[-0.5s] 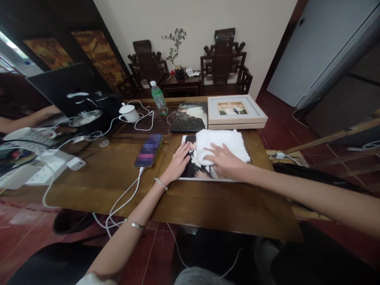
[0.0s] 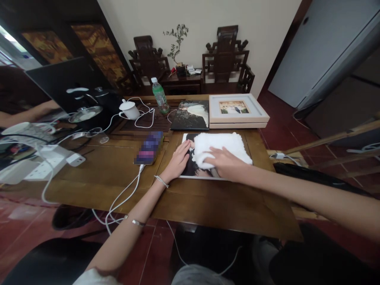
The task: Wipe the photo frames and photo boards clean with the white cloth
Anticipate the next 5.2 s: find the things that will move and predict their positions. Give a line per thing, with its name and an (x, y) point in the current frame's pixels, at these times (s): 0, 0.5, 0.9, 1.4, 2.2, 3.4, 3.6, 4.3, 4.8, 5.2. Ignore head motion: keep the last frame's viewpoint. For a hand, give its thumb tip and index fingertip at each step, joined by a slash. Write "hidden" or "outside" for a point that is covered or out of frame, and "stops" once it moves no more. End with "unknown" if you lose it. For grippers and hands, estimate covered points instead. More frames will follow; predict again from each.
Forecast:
white cloth: (221, 150) (221, 167) (230, 145) (213, 169) (207, 131) (233, 132) (239, 142) (234, 134) (243, 166) (230, 150)
right hand: (222, 165)/(203, 164) (219, 191)/(200, 187) (227, 161)/(211, 156) (215, 188)/(199, 194) (204, 139)/(195, 141) (240, 142)/(224, 142) (243, 157)/(225, 154) (238, 145)/(221, 144) (246, 191)/(222, 184) (233, 166)/(215, 163)

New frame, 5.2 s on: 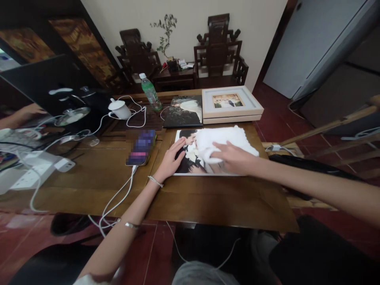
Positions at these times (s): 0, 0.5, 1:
white cloth: (225, 145) (225, 152) (217, 139)
right hand: (229, 161)/(210, 160) (224, 174)/(207, 171) (216, 154)/(202, 153)

